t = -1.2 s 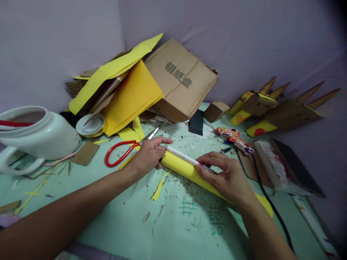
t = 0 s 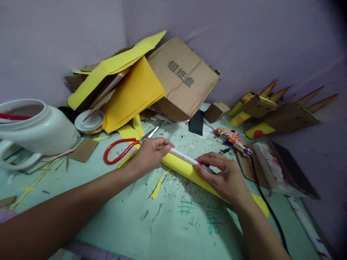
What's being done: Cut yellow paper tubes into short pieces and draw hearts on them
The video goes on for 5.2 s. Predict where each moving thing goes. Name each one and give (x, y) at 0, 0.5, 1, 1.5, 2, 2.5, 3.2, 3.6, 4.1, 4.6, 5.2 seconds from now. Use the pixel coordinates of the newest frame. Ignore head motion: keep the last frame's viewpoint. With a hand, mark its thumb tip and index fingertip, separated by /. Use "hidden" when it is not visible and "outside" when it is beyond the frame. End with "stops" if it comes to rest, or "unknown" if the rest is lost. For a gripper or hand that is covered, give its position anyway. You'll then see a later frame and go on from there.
white marker with pink band: (191, 160) (190, 160) (206, 162) (213, 172) (218, 176) (218, 176) (219, 176) (220, 176) (218, 175) stops
left hand: (171, 146)/(174, 149) (172, 147)/(174, 150) (174, 151)/(173, 144) (173, 151)/(172, 143) (175, 151)/(173, 143) (175, 152)/(172, 143) (176, 152)/(172, 143) (177, 152)/(173, 144) (177, 151)/(172, 143) (177, 152)/(172, 143) (173, 148)/(168, 136)
right hand: (197, 164)/(194, 167) (197, 165)/(194, 166) (216, 167)/(212, 170) (222, 178)/(220, 181) (226, 181)/(224, 183) (228, 181)/(226, 184) (228, 182)/(224, 183) stops

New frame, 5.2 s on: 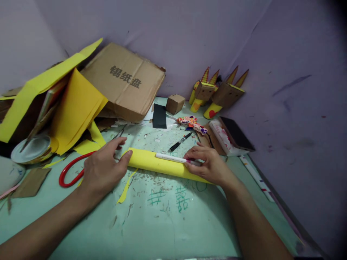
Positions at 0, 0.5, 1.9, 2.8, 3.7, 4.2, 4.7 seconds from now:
left hand: (131, 150)/(127, 140) (182, 160)/(183, 155) (199, 223)/(203, 225) (203, 227)/(201, 229) (207, 229)/(202, 228) (173, 132)/(173, 134) (185, 138)/(180, 133)

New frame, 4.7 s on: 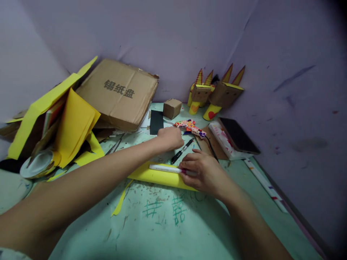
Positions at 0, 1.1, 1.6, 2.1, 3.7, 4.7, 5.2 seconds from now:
white marker with pink band: (170, 169) (169, 169) (170, 169) (172, 169) (176, 171) (180, 144) (168, 146)
black pen: (182, 151) (123, 204) (181, 230) (136, 154) (161, 172) (92, 169) (109, 166)
left hand: (183, 145)/(178, 139) (148, 182)/(157, 184) (172, 222)/(177, 217) (158, 170)/(154, 169) (170, 176)/(172, 174) (97, 169)/(104, 160) (101, 175)/(115, 160)
right hand: (181, 172)/(181, 176) (181, 172)/(180, 175) (181, 172)/(179, 174) (181, 173)/(180, 176) (181, 173)/(179, 176) (188, 148)/(186, 149) (177, 147)/(176, 147)

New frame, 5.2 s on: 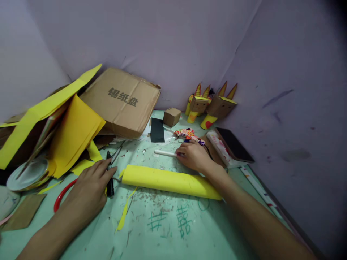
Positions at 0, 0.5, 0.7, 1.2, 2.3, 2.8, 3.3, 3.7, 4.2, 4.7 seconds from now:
white marker with pink band: (170, 154) (171, 154) (171, 154) (171, 154) (171, 154) (171, 154) (171, 154) (171, 154) (174, 154) (152, 165)
black pen: (110, 175) (110, 159) stops
left hand: (102, 185)/(115, 169) (131, 174)/(127, 166) (133, 177)/(129, 169) (133, 183)/(129, 169) (132, 197)/(126, 204) (109, 180)/(110, 179) (110, 172)/(101, 186) (105, 168)/(99, 179) (163, 152)/(165, 153) (134, 163)/(141, 168)
right hand: (179, 155)/(178, 156) (225, 179)/(228, 171) (216, 186)/(221, 175) (212, 188)/(218, 178) (181, 222)/(189, 223) (198, 180)/(193, 174) (180, 189)/(174, 172) (181, 191)/(173, 173) (178, 191)/(172, 171) (174, 166)/(168, 156)

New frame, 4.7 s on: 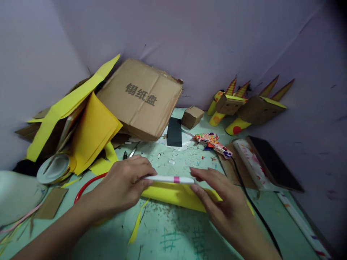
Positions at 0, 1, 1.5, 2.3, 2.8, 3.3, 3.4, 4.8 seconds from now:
white marker with pink band: (169, 179) (165, 183) stops
left hand: (150, 176)/(156, 181) (141, 175)/(142, 178) stops
right hand: (196, 187)/(190, 173) (183, 190)/(179, 187) (182, 188)/(179, 189) (180, 189)/(179, 190) (180, 190)/(179, 190) (179, 192)/(178, 189) (179, 192)/(176, 189) (174, 192)/(173, 188)

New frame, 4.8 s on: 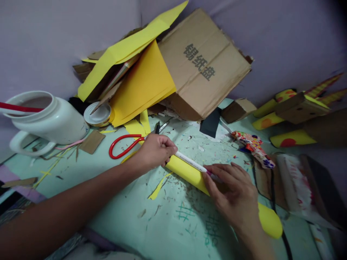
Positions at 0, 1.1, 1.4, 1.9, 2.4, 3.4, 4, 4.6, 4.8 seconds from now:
yellow paper tube: (209, 187) (209, 187) (209, 187) (212, 183) (216, 194) (194, 164) stops
white marker with pink band: (195, 165) (195, 165) (201, 164) (283, 201) (296, 215) (255, 195) stops
left hand: (175, 149)/(176, 152) (175, 150)/(176, 152) (179, 145)/(177, 151) (181, 151)/(177, 147) (185, 155)/(178, 148) (168, 140)/(162, 132) stops
right hand: (205, 175)/(204, 170) (204, 175)/(204, 172) (210, 175)/(209, 172) (292, 218)/(294, 213) (302, 229)/(306, 227) (271, 207)/(267, 205) (268, 205)/(261, 202) stops

